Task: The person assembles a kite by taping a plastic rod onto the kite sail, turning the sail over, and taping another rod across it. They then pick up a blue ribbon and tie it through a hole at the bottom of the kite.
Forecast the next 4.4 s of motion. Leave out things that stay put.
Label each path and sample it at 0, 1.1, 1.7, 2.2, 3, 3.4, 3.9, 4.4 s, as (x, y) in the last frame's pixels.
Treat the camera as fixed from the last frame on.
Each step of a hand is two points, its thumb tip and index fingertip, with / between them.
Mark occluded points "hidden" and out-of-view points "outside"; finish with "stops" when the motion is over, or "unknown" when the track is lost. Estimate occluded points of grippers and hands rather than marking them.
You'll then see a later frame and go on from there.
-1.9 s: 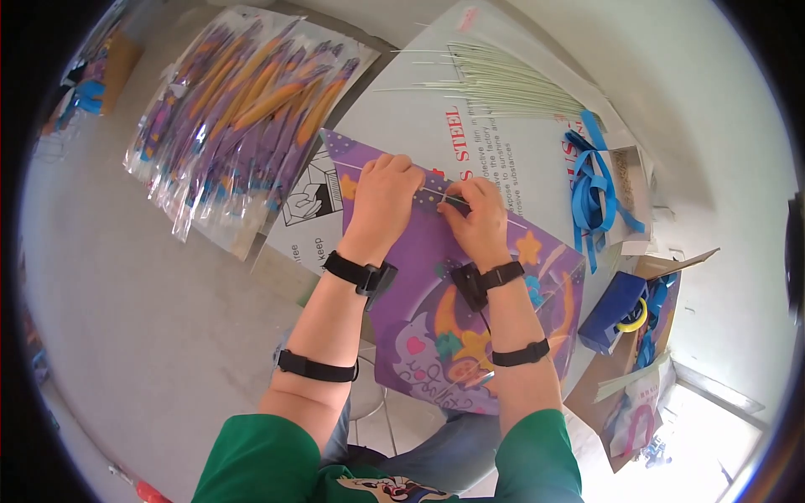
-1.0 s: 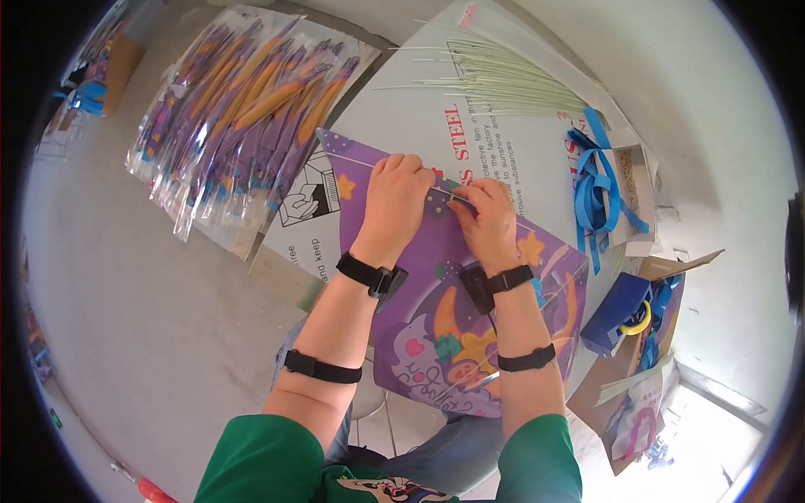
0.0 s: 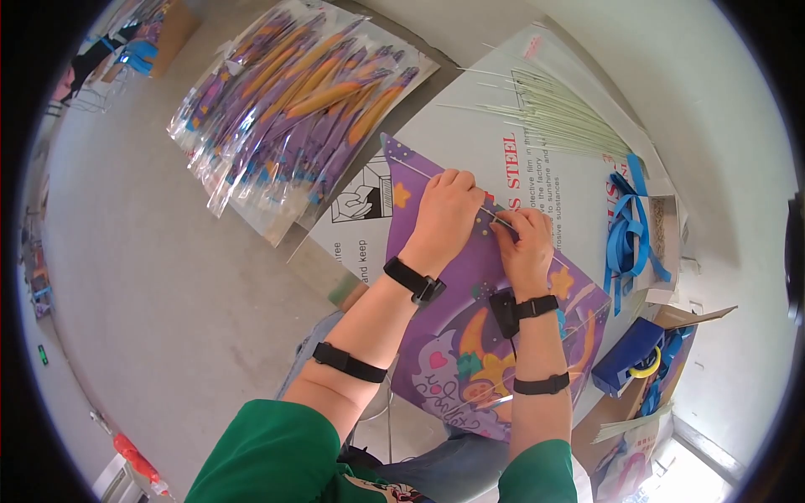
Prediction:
thin white plastic rod: (489, 214) (503, 221) (512, 228) (514, 229) (516, 227) (510, 223) stops
left hand: (472, 206)/(476, 202) (487, 243)/(497, 204) (491, 224)/(502, 209) (493, 224)/(500, 215) (492, 224)/(498, 213) (481, 230)/(487, 205) stops
right hand: (496, 225)/(503, 218) (516, 255)/(526, 235) stops

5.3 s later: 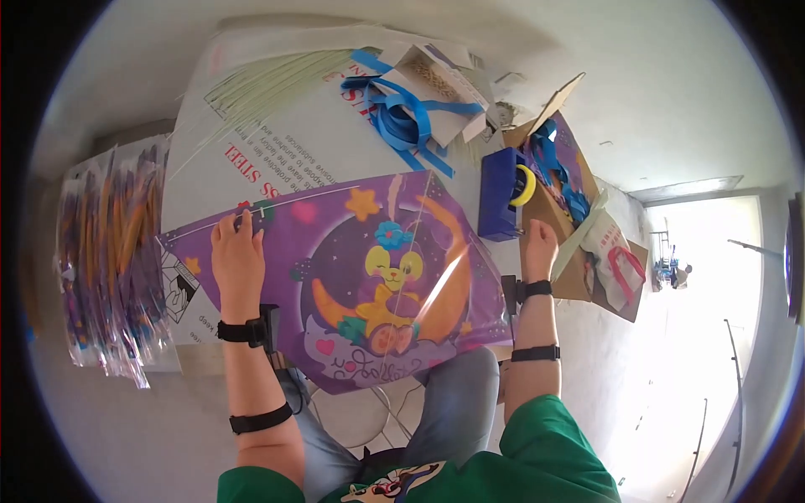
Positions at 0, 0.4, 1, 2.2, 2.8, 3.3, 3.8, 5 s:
thin white plastic rod: (283, 201) (284, 202) (281, 201) (276, 205) (267, 207) stops
right hand: (533, 222)/(532, 218) (524, 223)/(520, 221) (521, 232)/(517, 232) (469, 226)/(468, 222) (277, 198)/(277, 195) (271, 202)/(282, 198) (270, 203)/(281, 198) (272, 204)/(295, 193)

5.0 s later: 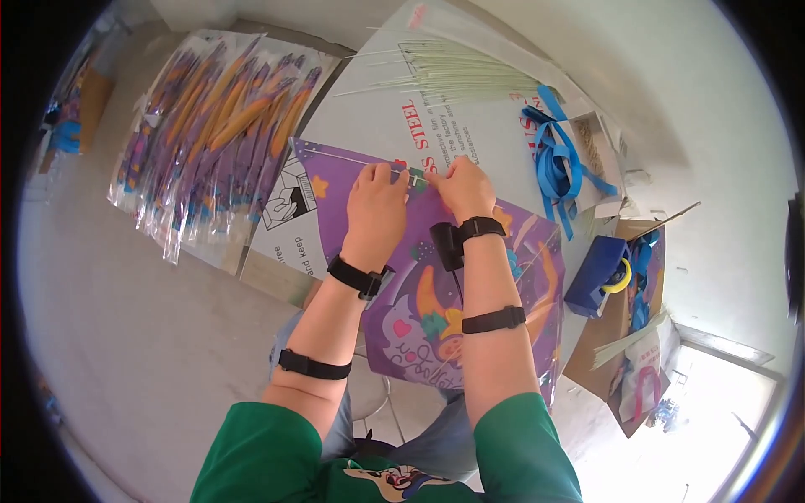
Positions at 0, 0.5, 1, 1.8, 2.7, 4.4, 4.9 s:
thin white plastic rod: (424, 179) (441, 185) (440, 185) (447, 186) (438, 184) stops
left hand: (402, 197)/(404, 175) (405, 198)/(408, 176) (462, 222)/(470, 193) stops
right hand: (427, 179)/(451, 182) (567, 269)/(571, 270) (600, 312)/(598, 309) (603, 317)/(602, 314) (568, 281)/(566, 277) (500, 206)/(522, 203) (549, 247)/(557, 247)

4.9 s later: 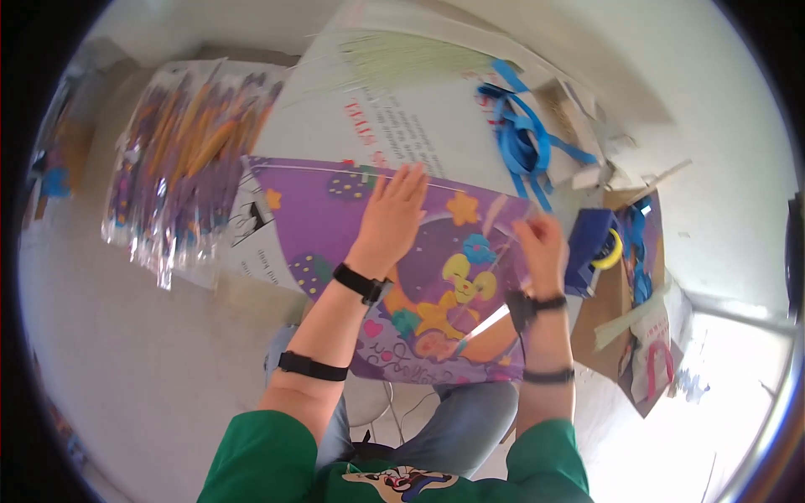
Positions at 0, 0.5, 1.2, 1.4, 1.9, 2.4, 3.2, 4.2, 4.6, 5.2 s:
thin white plastic rod: (386, 177) (368, 176) (374, 176) (386, 178) (388, 178) (388, 177) (363, 178) (327, 177) stops
left hand: (418, 208)/(420, 178) (320, 190)/(292, 166) (314, 193)/(287, 164) stops
right hand: (520, 226)/(530, 225) (597, 298)/(593, 294) (595, 286)/(591, 284) (595, 285)/(588, 281) (590, 294)/(588, 293) (579, 299)/(577, 297) (382, 170)/(378, 173) (309, 150)/(306, 152) (300, 148)/(297, 147) (288, 149)/(284, 146)

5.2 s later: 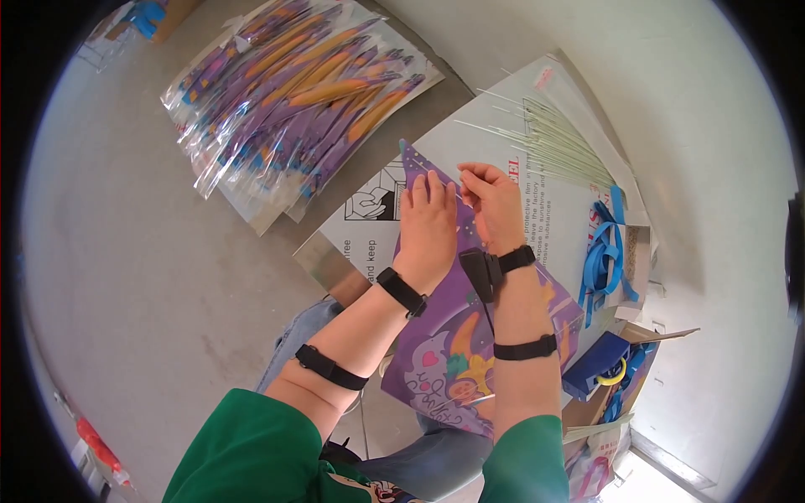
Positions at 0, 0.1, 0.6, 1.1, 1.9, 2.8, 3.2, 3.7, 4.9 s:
thin white plastic rod: (485, 225) (485, 225) (485, 226) (484, 225) (485, 226) (489, 223) (501, 235) (509, 228) (509, 228)
left hand: (452, 223)/(448, 184) (450, 222)/(447, 184) (449, 214)/(445, 181) (449, 216)/(445, 186) (447, 214)/(448, 185) (450, 201)/(449, 173) (484, 225)/(489, 202) (509, 354)/(525, 341) (549, 424)/(554, 416)
right hand: (465, 174)/(460, 167) (457, 168)/(451, 162) (419, 161)/(425, 142) (421, 160)/(434, 145) (419, 168)/(443, 171) (505, 210)/(509, 210) (599, 408)/(597, 405) (588, 383)/(583, 382) (481, 482)/(477, 482)

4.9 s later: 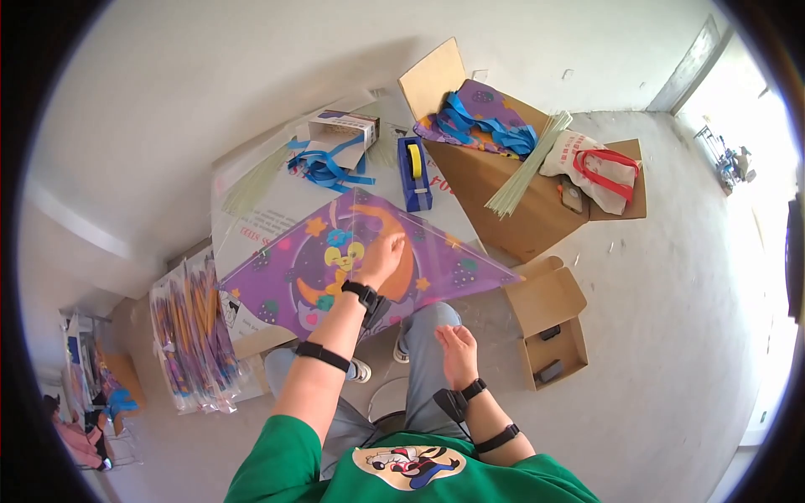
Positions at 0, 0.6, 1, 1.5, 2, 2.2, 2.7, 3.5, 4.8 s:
purple cartoon kite sail: (350, 264) (350, 264) (350, 264) (350, 264) (350, 264) (350, 264) (350, 264) (341, 283) (342, 289)
left hand: (401, 243)/(401, 235) (411, 206)/(411, 187) (418, 195)/(406, 200) (424, 197)/(421, 202) (354, 227)/(352, 232) (275, 278)/(273, 279) (216, 295)/(216, 294) (222, 287)/(221, 288) (222, 289)/(221, 291)
right hand: (447, 326)/(445, 329) (446, 338)/(445, 340) (443, 341)/(439, 345) (443, 340)/(440, 343) (460, 348)/(459, 349) (433, 317)/(431, 316) (321, 228)/(323, 230) (310, 213)/(314, 208) (315, 217)/(321, 209)

